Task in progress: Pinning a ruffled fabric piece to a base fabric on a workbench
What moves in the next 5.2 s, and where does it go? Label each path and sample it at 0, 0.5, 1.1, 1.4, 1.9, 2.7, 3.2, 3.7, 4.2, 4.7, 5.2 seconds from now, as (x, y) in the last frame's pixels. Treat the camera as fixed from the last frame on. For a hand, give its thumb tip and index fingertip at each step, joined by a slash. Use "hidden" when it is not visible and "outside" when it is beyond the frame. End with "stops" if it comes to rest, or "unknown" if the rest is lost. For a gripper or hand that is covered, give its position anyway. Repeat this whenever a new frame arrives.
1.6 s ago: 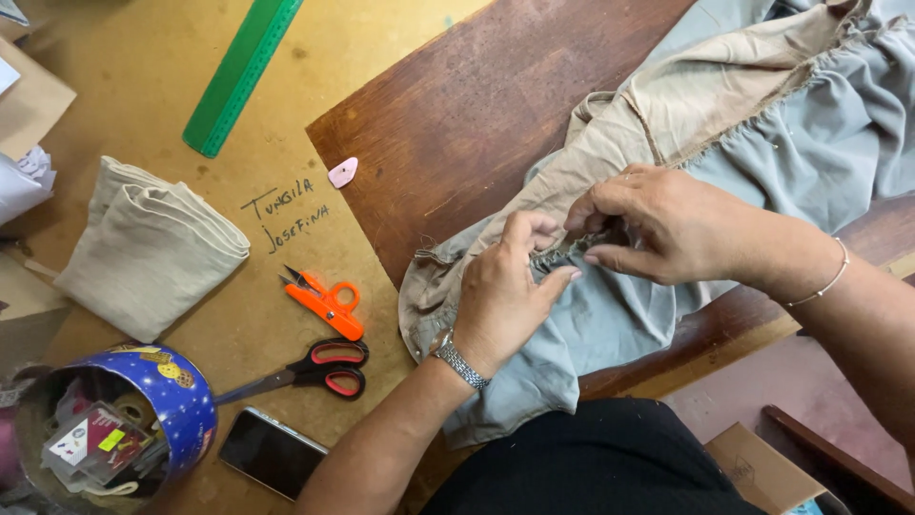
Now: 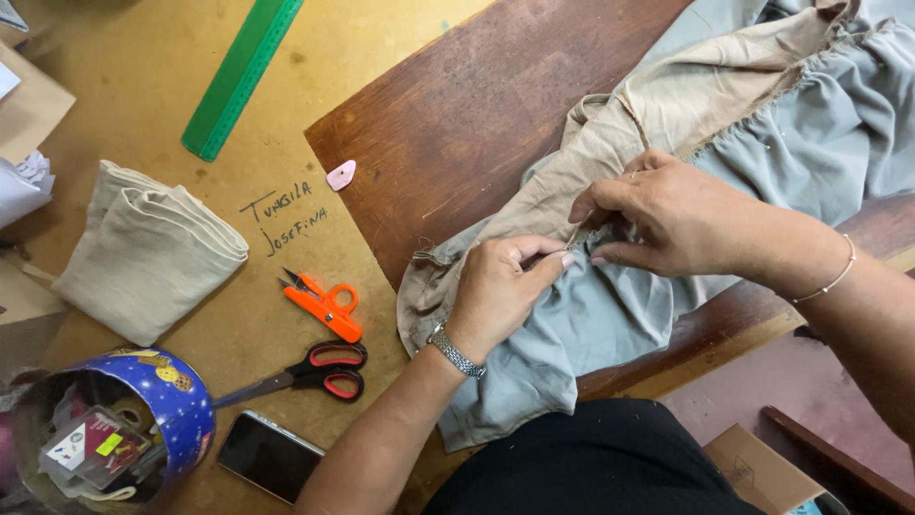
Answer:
grey ruffled fabric with beige base panel: (686, 172) (670, 197) (647, 199) (642, 201) (659, 204) (668, 196) (665, 195) (678, 190) (680, 186) stops
sewing pin: hidden hidden hidden hidden (566, 298) (580, 291) (589, 286) stops
left hand: (569, 258)/(569, 263) (569, 256)/(569, 264) (565, 257)/(567, 248) (561, 256)/(564, 245) (567, 262)/(573, 251) (571, 251)/(576, 242) (567, 233)/(567, 235) (595, 258)/(573, 221) (605, 259)/(596, 229) (596, 251)/(594, 226) (604, 253)/(597, 228)
right hand: (598, 262)/(577, 224) (682, 47)/(686, 35) unknown

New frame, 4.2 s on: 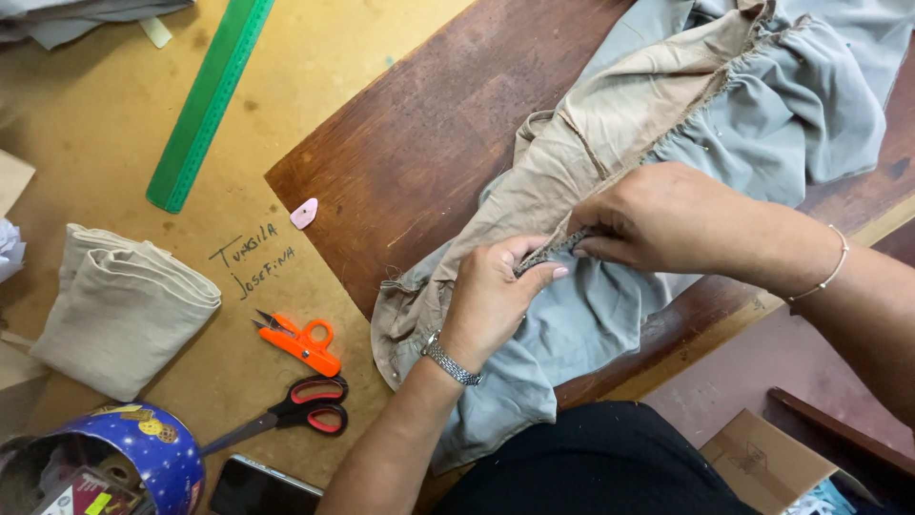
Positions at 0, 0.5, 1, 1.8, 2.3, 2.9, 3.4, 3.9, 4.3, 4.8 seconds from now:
grey ruffled fabric with beige base panel: (629, 193) (626, 192) (624, 190) (631, 192) (619, 226) (615, 206) (613, 202) (624, 208) stops
left hand: (565, 270)/(555, 242) (556, 264)/(552, 239) (563, 265)/(556, 240) (561, 252)/(567, 240) (559, 245)/(563, 237) (556, 242)/(558, 236) (547, 239)/(554, 228) (555, 248)/(558, 235) stops
right hand: (588, 253)/(591, 242) (582, 239)/(596, 224) (570, 247)/(579, 236) (569, 241)/(580, 223) (586, 197)/(582, 173) outside (645, 118)/(670, 110) (584, 286)/(591, 281) stops

